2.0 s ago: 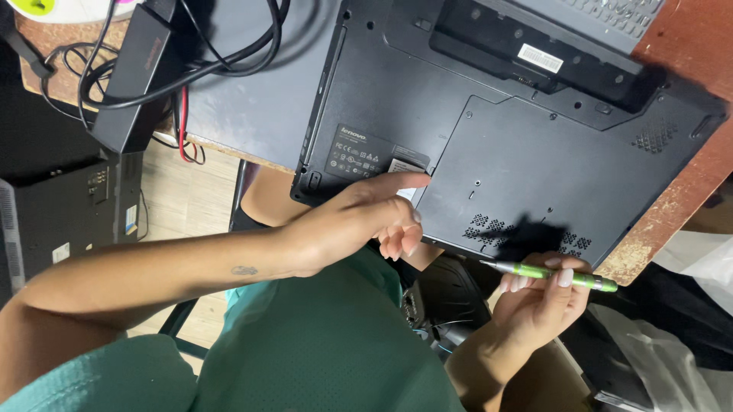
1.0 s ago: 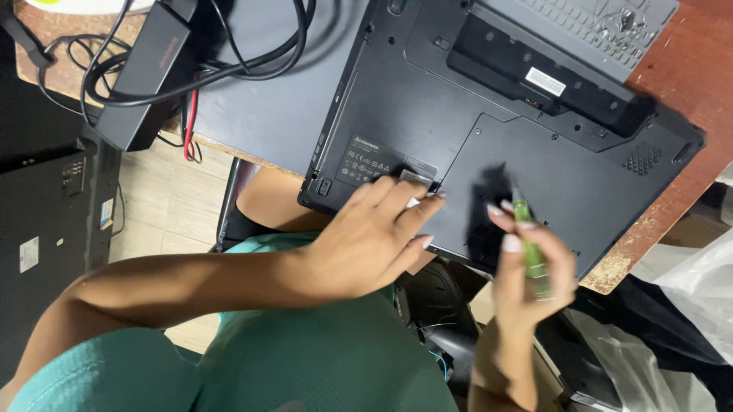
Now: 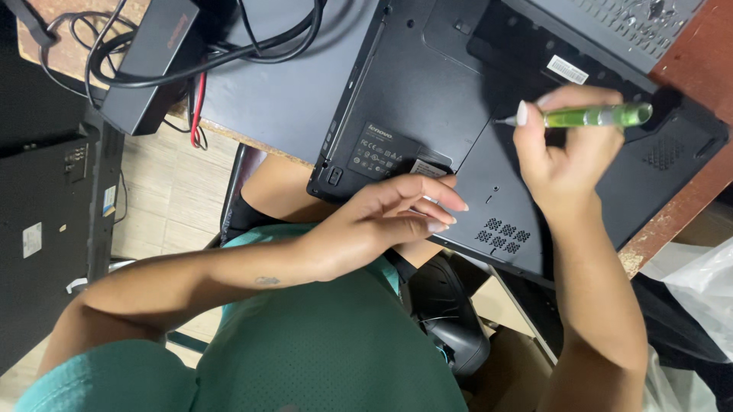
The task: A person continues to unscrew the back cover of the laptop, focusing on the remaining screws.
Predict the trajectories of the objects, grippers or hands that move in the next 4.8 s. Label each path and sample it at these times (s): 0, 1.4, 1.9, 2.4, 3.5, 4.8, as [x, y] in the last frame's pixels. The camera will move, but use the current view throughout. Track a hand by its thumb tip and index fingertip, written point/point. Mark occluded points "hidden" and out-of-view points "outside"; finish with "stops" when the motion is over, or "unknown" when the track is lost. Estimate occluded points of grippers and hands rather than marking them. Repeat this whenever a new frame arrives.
green precision screwdriver: [576, 117] hidden [545, 101] [564, 145] [557, 139] [499, 130]
right hand: [531, 107]/[550, 107] [523, 99]/[542, 131] [503, 117]/[539, 88] [561, 129]/[586, 167] [523, 134]/[561, 121] [562, 161]/[513, 134]

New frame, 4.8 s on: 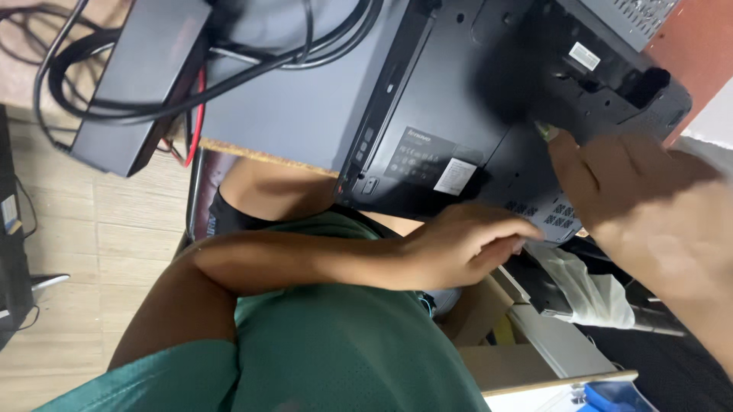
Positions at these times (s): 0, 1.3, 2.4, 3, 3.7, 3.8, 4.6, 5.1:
green precision screwdriver: [549, 133] [584, 142] [580, 151] [571, 158] [578, 156] [573, 147] [574, 151] [583, 154]
left hand: [509, 239]/[541, 234] [503, 279]/[524, 283] [495, 215]/[520, 201] [497, 213]/[519, 201] stops
right hand: [615, 164]/[566, 137] [603, 126]/[563, 156] [574, 156]/[588, 127] [572, 164]/[572, 170] [593, 145]/[558, 162] [588, 144]/[562, 155] [575, 155]/[559, 164] [567, 150]/[567, 180]

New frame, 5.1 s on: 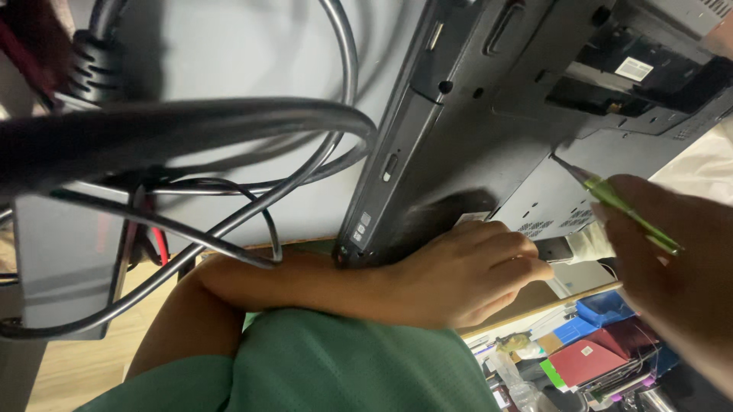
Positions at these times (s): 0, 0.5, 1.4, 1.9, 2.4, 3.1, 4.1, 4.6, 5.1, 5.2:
green precision screwdriver: [619, 204] [621, 210] [598, 192] [607, 191] [585, 183] [626, 196] [589, 188] [615, 187] [608, 191] [596, 188]
right hand: [601, 201]/[596, 228] [600, 217]/[606, 181] [586, 217]/[616, 185] [626, 199]/[591, 204] [632, 210]/[610, 178] [630, 201]/[620, 189] [607, 227]/[609, 183] [630, 201]/[618, 182] [619, 205]/[594, 189] [601, 215]/[602, 181]

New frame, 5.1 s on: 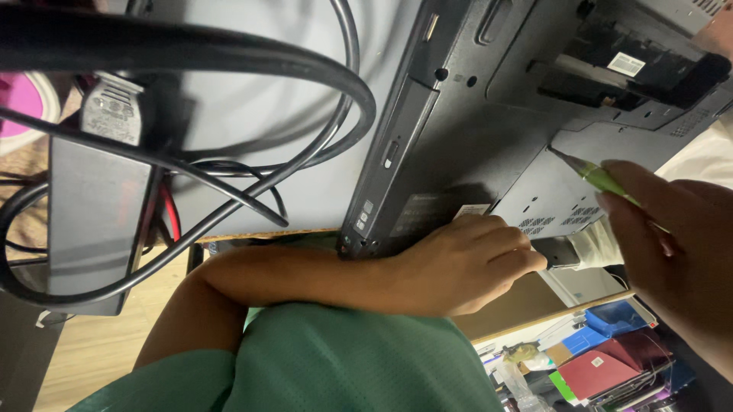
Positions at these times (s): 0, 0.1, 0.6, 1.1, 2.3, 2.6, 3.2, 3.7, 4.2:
green precision screwdriver: [604, 182] [591, 180] [608, 182] [575, 176] [620, 206] [653, 216] [674, 220] [667, 248] [691, 252]
left hand: [514, 262]/[531, 267] [512, 261]/[530, 266] [516, 269]/[533, 265] [518, 264]/[537, 266] [582, 177]/[554, 173] [600, 198]/[604, 187] [626, 217]/[622, 198] [638, 250]/[635, 210] [669, 249]/[642, 218]
right hand: [614, 195]/[590, 181] [597, 206]/[597, 173] [630, 194]/[609, 185] [604, 187]/[599, 185] [619, 206]/[618, 191] [683, 234]/[709, 233] [661, 257]/[724, 231] [677, 298]/[690, 247] outside/[723, 252]

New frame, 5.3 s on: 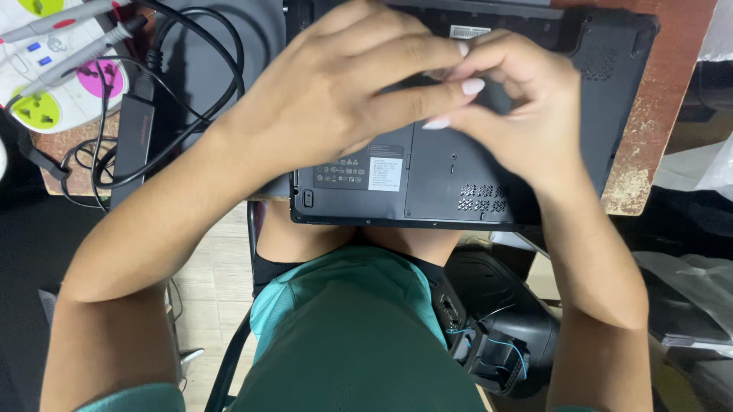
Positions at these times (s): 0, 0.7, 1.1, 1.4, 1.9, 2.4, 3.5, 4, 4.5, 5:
left hand: [440, 86]/[470, 83] [434, 62]/[467, 57] [429, 72]/[462, 68] [428, 70]/[464, 66] [434, 67]/[464, 61] [431, 72]/[464, 60] [437, 81]/[471, 67] [432, 65]/[469, 55] [414, 47]/[455, 34] [434, 58]/[453, 57]
right hand: [421, 111]/[455, 80] [415, 86]/[462, 92] [420, 92]/[454, 89] [436, 82]/[465, 97] [434, 83]/[467, 101] [431, 86]/[464, 98] [411, 123]/[434, 81] [432, 102]/[431, 91] [425, 88]/[434, 75] [484, 96]/[484, 94]

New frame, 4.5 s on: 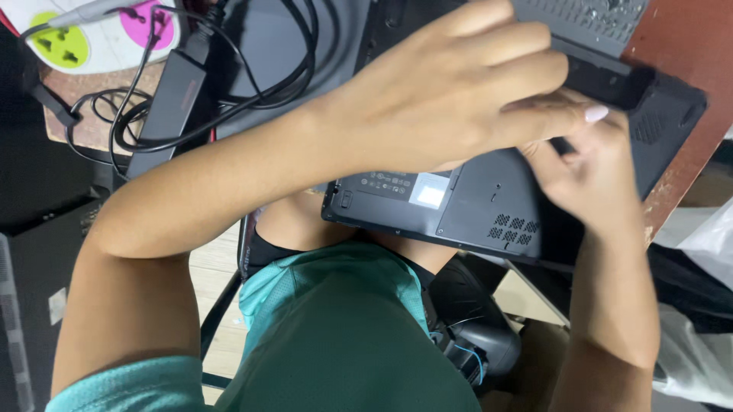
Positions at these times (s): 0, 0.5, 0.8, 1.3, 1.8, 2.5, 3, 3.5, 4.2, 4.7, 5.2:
green precision screwdriver: hidden hidden hidden hidden hidden hidden hidden [557, 140] [575, 143] [570, 137] [544, 131]
left hand: [545, 101]/[594, 101] [553, 113]/[575, 118] [563, 113]/[585, 110] [546, 115]/[571, 124] [549, 123]/[556, 137] [519, 95]/[501, 114] [533, 98]/[538, 123] [454, 99]/[444, 111] [560, 147]/[570, 151] [564, 149]/[537, 124] [508, 148]/[517, 132]
right hand: [506, 125]/[515, 113] [547, 140]/[547, 137] [531, 106]/[560, 134] [535, 128]/[552, 129] [528, 132]/[542, 132] [508, 130]/[533, 136] [499, 136]/[527, 111] [525, 135]/[539, 128] [540, 132]/[550, 129] [519, 133]/[541, 122] [505, 138]/[528, 99]

